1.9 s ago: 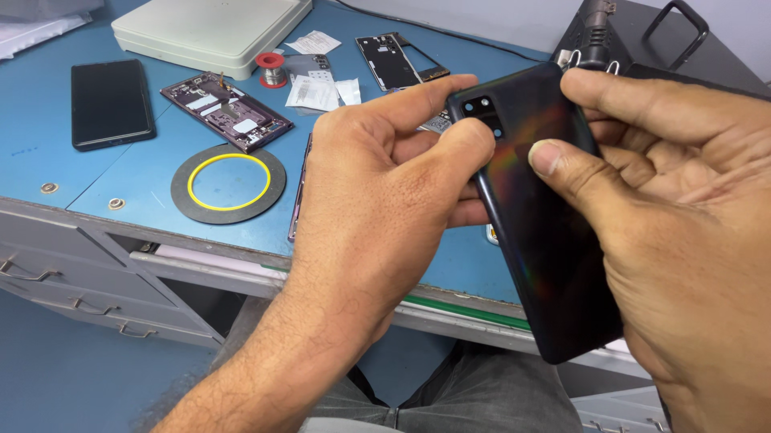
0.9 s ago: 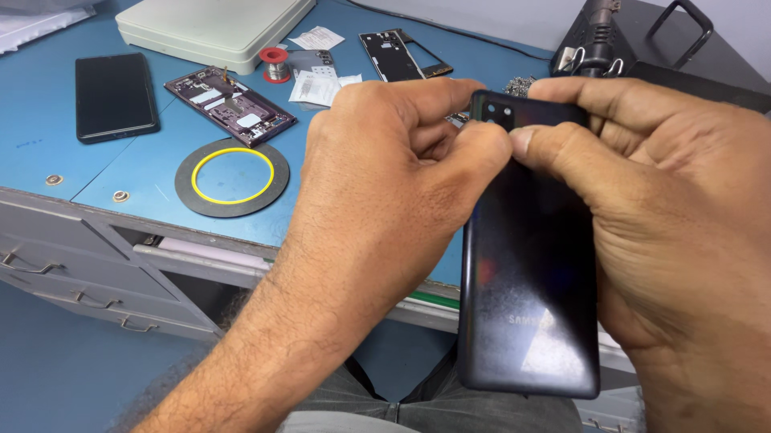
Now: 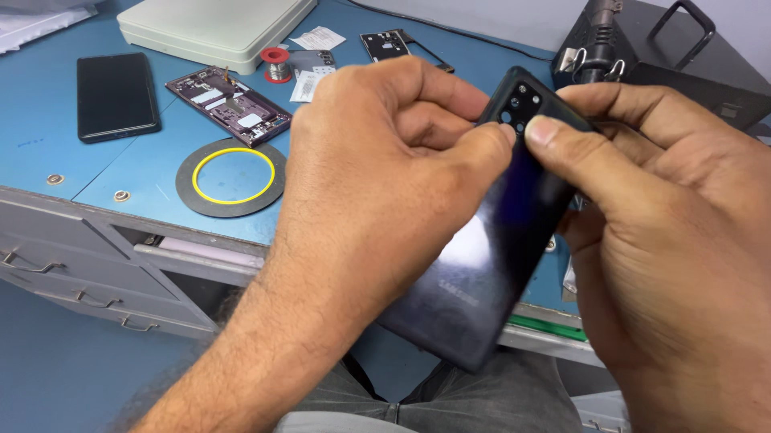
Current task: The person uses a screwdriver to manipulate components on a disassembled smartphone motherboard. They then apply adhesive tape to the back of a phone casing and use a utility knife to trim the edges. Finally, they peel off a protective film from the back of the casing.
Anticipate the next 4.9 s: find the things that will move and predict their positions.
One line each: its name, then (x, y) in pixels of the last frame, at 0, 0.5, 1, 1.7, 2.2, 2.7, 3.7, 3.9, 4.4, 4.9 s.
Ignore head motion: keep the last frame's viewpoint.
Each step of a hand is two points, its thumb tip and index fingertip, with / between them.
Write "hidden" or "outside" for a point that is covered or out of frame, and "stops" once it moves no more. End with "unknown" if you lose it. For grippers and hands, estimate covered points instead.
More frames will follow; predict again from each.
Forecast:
black Samsung phone back cover: (484, 219) (486, 235) (495, 240) (488, 229) (491, 237) (490, 238) (434, 204) (440, 207) (459, 202) (397, 142)
left hand: (496, 135)/(475, 114) (526, 140)/(500, 120) (517, 147)/(502, 127) (518, 127)/(502, 125) (523, 151)/(499, 127) (516, 169)/(498, 144) (423, 173)/(356, 126) (436, 175)/(360, 122) (460, 184)/(462, 206) (404, 133)/(413, 154)
right hand: (550, 124)/(559, 98) (560, 116)/(547, 90) (563, 111)/(553, 98) (571, 101)/(564, 90) (569, 110)/(548, 106) (541, 123)/(540, 110) (421, 256)/(477, 184) (415, 263)/(458, 197) (501, 201)/(451, 207) (485, 226)/(492, 209)

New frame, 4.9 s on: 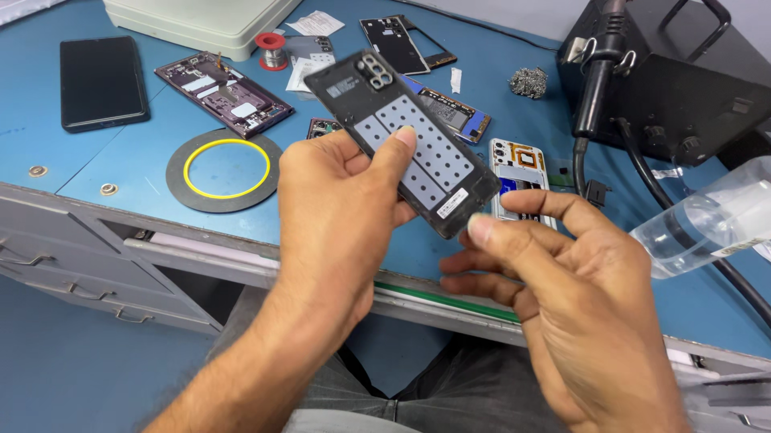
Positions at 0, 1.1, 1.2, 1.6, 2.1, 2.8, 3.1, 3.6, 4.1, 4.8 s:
black Samsung phone back cover: (401, 141) (317, 136) (328, 133) (351, 114) (368, 114) (368, 127) (371, 146) (381, 148) (389, 148) (402, 159)
left hand: (408, 131)/(417, 153) (385, 158)/(387, 155) (395, 148)/(398, 148) (425, 135)/(432, 137) (447, 159)/(447, 158) (443, 165)/(451, 163) (444, 166)/(452, 162) (438, 180)/(447, 165) (440, 189)/(445, 173) (436, 202)/(441, 204)
right hand: (491, 228)/(497, 210) (667, 150)/(663, 123) (567, 168)/(548, 154) (495, 159)/(491, 138) (487, 169)/(480, 183) (491, 167)/(483, 198) (488, 145)/(493, 201) (493, 162)/(506, 211) (493, 199)/(490, 219) (478, 207)/(468, 229)

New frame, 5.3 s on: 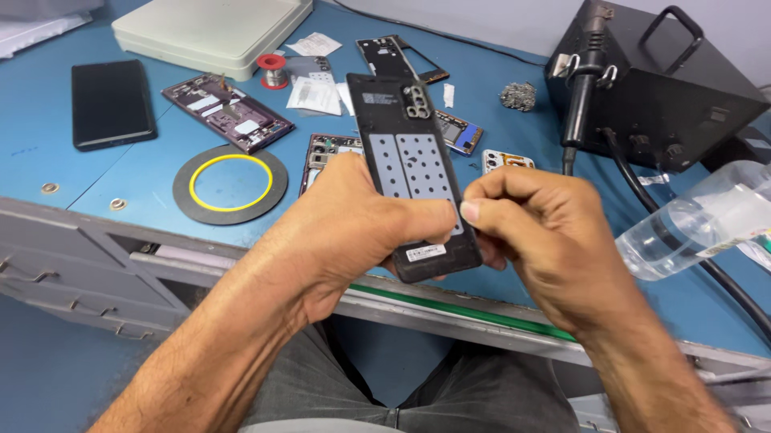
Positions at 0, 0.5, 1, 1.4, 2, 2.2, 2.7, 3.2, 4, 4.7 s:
black Samsung phone back cover: (412, 173) (426, 192) (432, 199) (436, 213) (427, 235) (424, 232) (433, 245) (433, 255) (436, 257) (440, 264)
left hand: (444, 218)/(453, 221) (457, 245)/(464, 244) (455, 254)/(462, 245) (459, 265)/(468, 240) (457, 214)/(460, 210) (453, 211)/(461, 212) (452, 218)/(463, 222) (449, 230)/(458, 233) (454, 233)/(463, 234) (455, 235)/(469, 228)
right hand: (476, 203)/(466, 224) (484, 190)/(474, 209) (496, 189)/(474, 207) (479, 177)/(467, 213) (465, 189)/(461, 228) (484, 185)/(462, 222) (472, 176)/(465, 222) (470, 176)/(466, 219) (477, 177)/(471, 202) (478, 160)/(470, 190)

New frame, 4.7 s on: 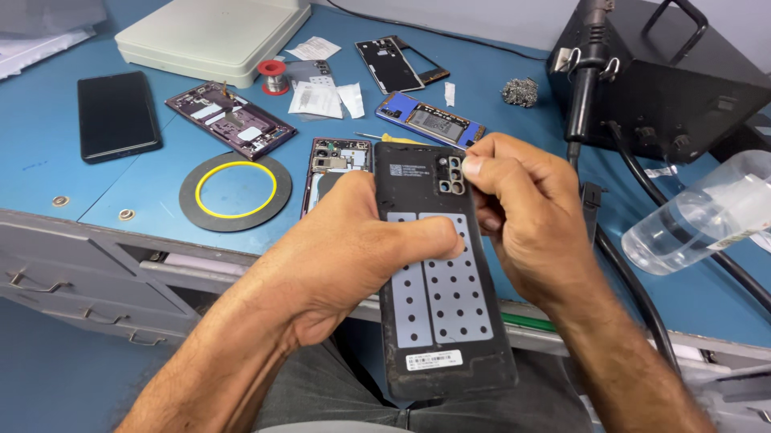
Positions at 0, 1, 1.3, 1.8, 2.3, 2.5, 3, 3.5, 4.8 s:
black Samsung phone back cover: (440, 267) (413, 273) (407, 289) (380, 305) (372, 318) (369, 314) (378, 319) (383, 331) (380, 327)
left hand: (454, 239)/(468, 230) (443, 254)/(453, 238) (440, 266)/(448, 251) (422, 276)/(427, 266) (409, 293)/(424, 279) (404, 289)/(412, 273) (423, 300)/(432, 281) (420, 316)/(429, 299) (421, 314)/(429, 303)
right hand: (476, 162)/(469, 192) (510, 174)/(487, 198) (493, 183)/(498, 219) (486, 219)/(482, 244) (474, 221)/(471, 254) (484, 231)/(467, 247) (471, 224)/(465, 253) (458, 225)/(451, 262) (480, 227)/(459, 257)

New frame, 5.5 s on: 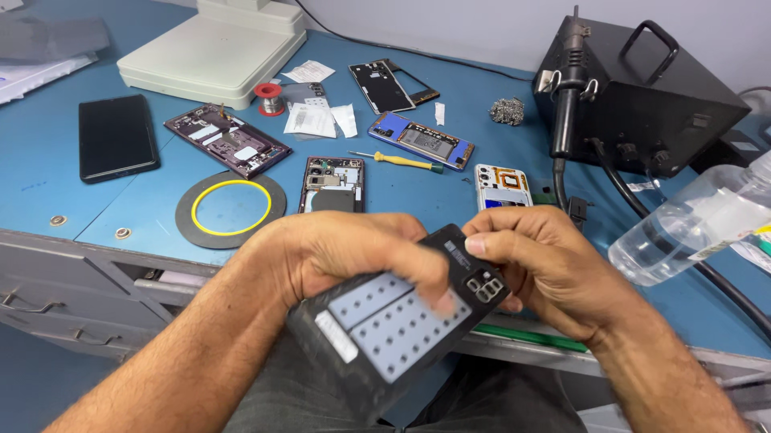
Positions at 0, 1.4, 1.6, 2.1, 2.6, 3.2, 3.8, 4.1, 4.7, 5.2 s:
black Samsung phone back cover: (400, 318) (407, 215) (407, 217) (396, 201) (410, 199) (411, 208) (417, 226) (423, 233) (427, 228) (433, 235)
left hand: (441, 300)/(447, 304) (456, 266)/(436, 175) (454, 277)/(439, 186) (415, 191)/(419, 186) (437, 197)/(436, 190) (430, 198)/(431, 196) (422, 201)/(431, 209) (436, 210)/(445, 218) (438, 207)/(441, 225) (447, 214)/(454, 228)
right hand: (485, 241)/(468, 253) (508, 216)/(492, 209) (496, 211)/(488, 223) (494, 225)/(473, 237) (462, 227)/(462, 265) (466, 230)/(453, 230) (469, 228)/(455, 227) (446, 208)/(445, 247) (460, 213)/(447, 221) (471, 194)/(448, 213)

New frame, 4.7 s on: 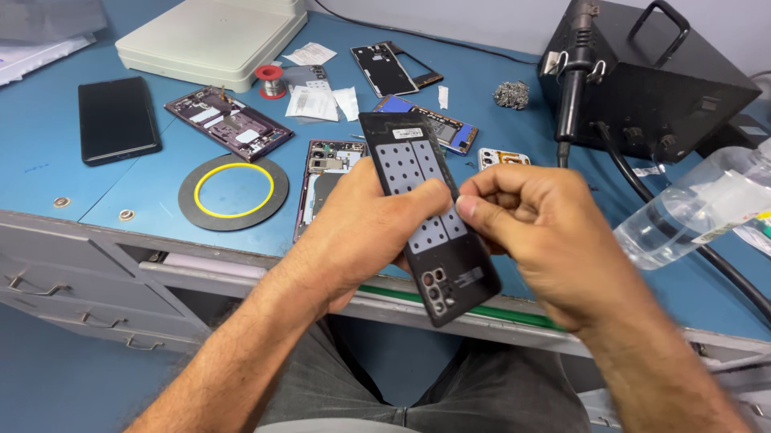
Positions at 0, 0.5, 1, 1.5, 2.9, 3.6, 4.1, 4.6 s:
black Samsung phone back cover: (429, 214) (435, 221) (446, 228) (451, 237) (474, 251) (483, 254) (460, 236) (462, 229)
left hand: (440, 193)/(443, 211) (449, 199)/(457, 214) (464, 211)/(471, 220) (467, 219)/(478, 222) (482, 207)/(483, 217) (489, 212)/(476, 222) (473, 177)/(482, 191) (451, 172)/(433, 177)
right hand: (463, 198)/(450, 207) (474, 179)/(450, 199) (481, 184)/(456, 192) (479, 160)/(446, 193) (492, 175)/(480, 185) (493, 161)/(473, 172) (522, 176)/(493, 170) (521, 218)/(497, 208)

